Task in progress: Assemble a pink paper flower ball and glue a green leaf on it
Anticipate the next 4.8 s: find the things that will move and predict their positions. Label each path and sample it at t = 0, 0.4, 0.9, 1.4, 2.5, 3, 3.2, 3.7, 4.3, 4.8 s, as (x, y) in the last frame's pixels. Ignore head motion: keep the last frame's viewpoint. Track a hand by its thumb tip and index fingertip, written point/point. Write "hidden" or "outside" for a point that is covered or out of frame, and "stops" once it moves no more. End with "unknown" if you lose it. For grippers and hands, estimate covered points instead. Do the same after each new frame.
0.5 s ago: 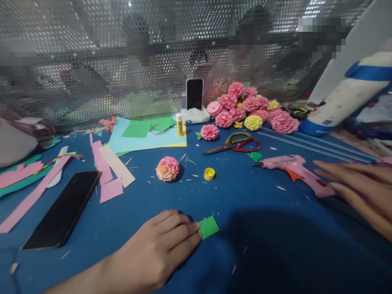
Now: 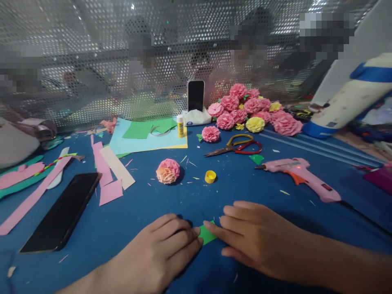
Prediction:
small green paper square: (206, 234) (208, 234) (199, 231) (199, 237) (198, 233) (200, 238) (205, 246) (202, 222) (208, 241) (202, 236)
left hand: (191, 260)/(207, 243) (203, 258)/(208, 221) (195, 225)/(192, 235) (193, 225)/(197, 228) (188, 232)/(197, 231) (174, 229)/(190, 235) (189, 244)/(199, 234) (190, 221)/(193, 232) (199, 235)/(201, 207) (192, 227)/(201, 212)
right hand: (221, 247)/(205, 227) (225, 231)/(214, 228) (206, 232)/(211, 241) (206, 226)/(200, 225) (208, 239)/(204, 234) (209, 250)/(216, 234) (206, 245)/(210, 235) (212, 216)/(213, 218) (207, 238)/(199, 220) (205, 233)/(210, 238)

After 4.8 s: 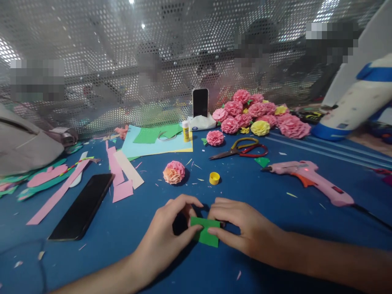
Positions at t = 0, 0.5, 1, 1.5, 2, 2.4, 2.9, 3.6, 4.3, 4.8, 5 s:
small green paper square: (205, 231) (211, 234) (211, 235) (204, 228) (204, 230) (208, 234) (209, 236) (209, 238) (208, 234) (209, 220) (208, 221)
left hand: (196, 222)/(204, 208) (198, 239)/(211, 240) (201, 243)/(211, 238) (196, 229)/(199, 201) (194, 226)/(198, 218) (199, 225)/(205, 226) (200, 238)/(209, 235) (198, 240)/(204, 239) (192, 248)/(199, 239) (200, 239)/(208, 226) (201, 242)/(208, 228)
right hand: (208, 228)/(213, 234) (216, 222)/(213, 229) (216, 227)/(214, 229) (213, 227)/(220, 229) (212, 225)/(214, 226) (212, 221)/(213, 227) (218, 232)/(212, 235) (219, 235)/(211, 236) (222, 231)/(220, 231) (215, 218)/(222, 221) (213, 226)/(220, 225)

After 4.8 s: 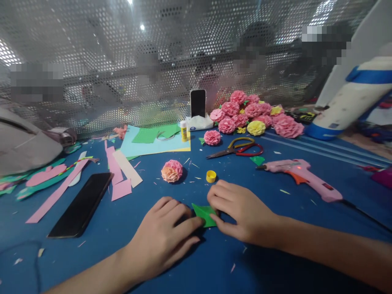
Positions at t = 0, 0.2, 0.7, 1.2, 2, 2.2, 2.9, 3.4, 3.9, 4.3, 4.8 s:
small green paper square: (205, 216) (204, 217) (201, 221) (202, 223) (202, 218) (201, 219) (205, 236) (203, 236) (204, 229) stops
left hand: (196, 233)/(203, 221) (197, 236)/(204, 223) (200, 254)/(203, 240) (200, 247)/(203, 230) (206, 261)/(211, 245) (218, 287)/(225, 257) (200, 250)/(203, 239) (199, 252)/(203, 240) (199, 248)/(207, 239) (196, 246)/(207, 238) (192, 249)/(205, 237)
right hand: (211, 214)/(217, 216) (208, 221)/(216, 220) (202, 229)/(208, 221) (207, 223)/(208, 221) (208, 214)/(209, 218) (205, 222)/(203, 215) (212, 249)/(211, 242) (202, 241)/(202, 229) (205, 225)/(205, 234) (204, 223)/(207, 227) (206, 226)/(207, 227)

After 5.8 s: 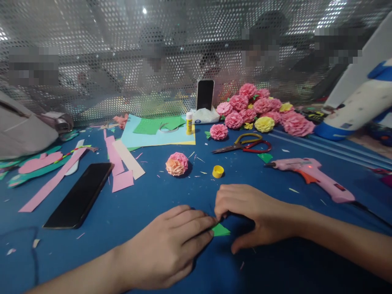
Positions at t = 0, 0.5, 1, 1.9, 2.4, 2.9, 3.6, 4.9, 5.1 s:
small green paper square: (219, 229) (219, 227) (218, 226) (224, 231) (221, 229) (207, 226) (212, 232) (210, 244) (210, 244)
left hand: (198, 250)/(217, 234) (197, 254)/(222, 235) (202, 257)/(224, 235) (208, 264)/(216, 248) (197, 255)/(223, 243) (206, 231)/(204, 232) (212, 232)/(207, 248) (200, 252)/(203, 251) (199, 251)/(200, 249)
right hand: (227, 247)/(220, 224) (223, 222)/(225, 225) (223, 220)/(225, 222) (221, 223)/(220, 222) (219, 229)/(222, 223) (213, 234)/(222, 233) (211, 232)/(227, 244) (209, 232)/(207, 236) (210, 233)/(209, 237)

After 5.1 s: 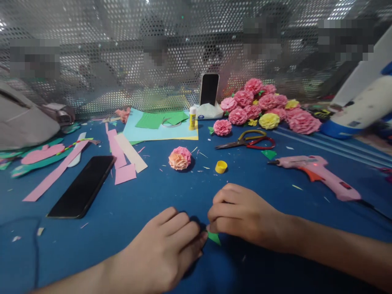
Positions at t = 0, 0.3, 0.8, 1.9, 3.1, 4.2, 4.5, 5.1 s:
small green paper square: (213, 237) (212, 234) (212, 232) (213, 233) (213, 218) (213, 221) stops
left hand: (202, 243)/(203, 241) (200, 241)/(204, 231) (205, 248)/(200, 249) (202, 244)/(205, 240) (213, 218)/(206, 220) (215, 227)/(217, 221) (214, 223)/(217, 223) (218, 212)/(224, 213)
right hand: (214, 226)/(212, 230) (218, 228)/(217, 233) (223, 233)/(220, 237) (221, 242)/(215, 227) (215, 233)/(210, 212) (217, 227)/(217, 216) (216, 227)/(218, 220) (220, 218)/(223, 223)

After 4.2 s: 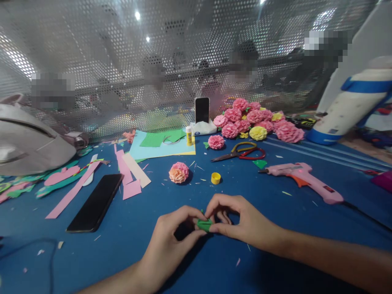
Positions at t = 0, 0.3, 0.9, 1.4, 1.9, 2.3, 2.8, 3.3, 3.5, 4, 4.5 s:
left hand: (207, 230)/(207, 224) (205, 226)/(207, 225) (205, 214)/(213, 217) (208, 222)/(201, 214) (210, 226)/(200, 226) (213, 230)/(197, 216) (211, 227)/(199, 217) (214, 229)/(195, 217) (212, 230)/(201, 219) (209, 227)/(202, 216) (207, 226)/(201, 222)
right hand: (207, 229)/(208, 221) (207, 229)/(210, 224) (210, 221)/(212, 225) (209, 238)/(210, 231) (211, 225)/(213, 229) (209, 237)/(210, 233) (208, 234)/(211, 225) (203, 228)/(215, 232) (203, 227)/(217, 231) (204, 215)/(214, 230) (208, 221)/(217, 229)

